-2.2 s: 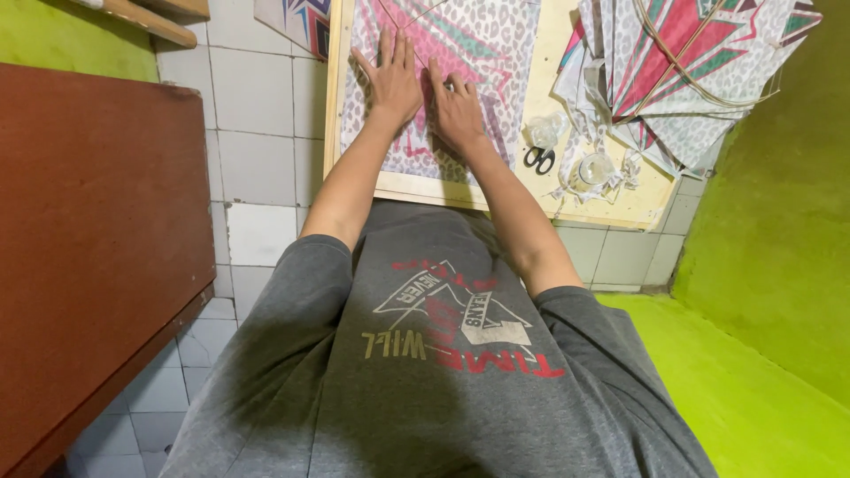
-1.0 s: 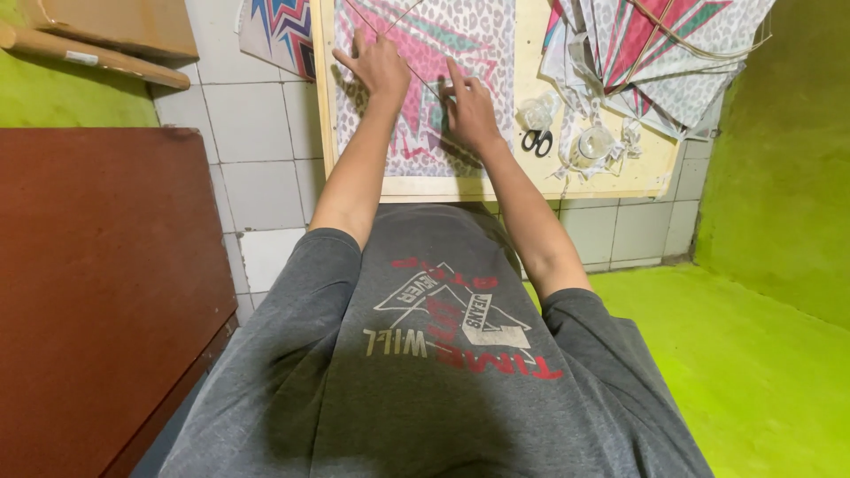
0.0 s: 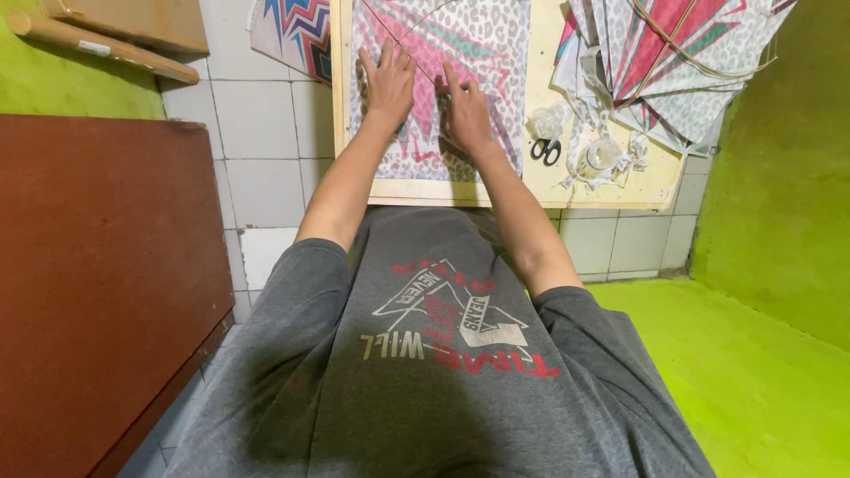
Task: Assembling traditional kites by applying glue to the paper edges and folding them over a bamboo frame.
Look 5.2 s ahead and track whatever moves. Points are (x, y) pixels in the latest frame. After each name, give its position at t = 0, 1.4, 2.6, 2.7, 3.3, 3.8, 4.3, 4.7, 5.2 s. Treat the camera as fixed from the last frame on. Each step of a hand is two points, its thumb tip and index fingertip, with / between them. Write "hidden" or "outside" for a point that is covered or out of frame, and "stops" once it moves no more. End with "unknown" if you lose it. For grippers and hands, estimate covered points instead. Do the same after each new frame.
left hand: (401, 86)/(416, 55) (411, 87)/(418, 51) (415, 90)/(418, 43) (415, 88)/(418, 51) (404, 94)/(416, 70) (401, 95)/(414, 73) (440, 85)/(415, 60) (440, 86)/(414, 62) (418, 91)/(417, 56)
right hand: (449, 102)/(445, 63) (430, 42)/(434, 24) (438, 15)/outside (437, 14)/outside (446, 11)/outside (510, 19)/(517, 23) (569, 26)/(579, 33) (638, 41)/(690, 18) (466, 120)/(473, 83)

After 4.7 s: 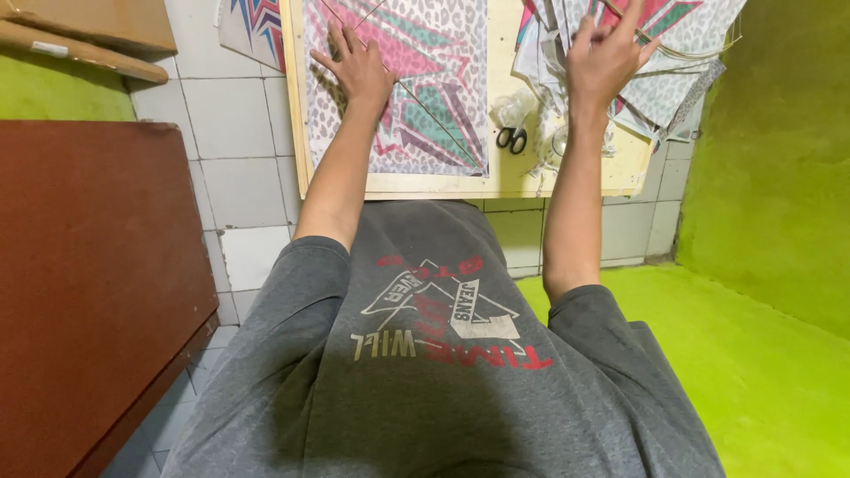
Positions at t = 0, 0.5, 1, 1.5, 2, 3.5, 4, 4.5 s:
left hand: (399, 72)/(370, 47) (373, 77)/(370, 41) (353, 78)/(367, 64) (338, 80)/(364, 62) (337, 74)/(365, 48) (295, 178)/(297, 171) stops
right hand: (590, 15)/outside (423, 106)/(426, 66) (420, 102)/(411, 69) (430, 105)/(414, 68) (425, 113)/(412, 71) (391, 97)/(383, 60) (372, 82)/(361, 45) (376, 95)/(377, 55)

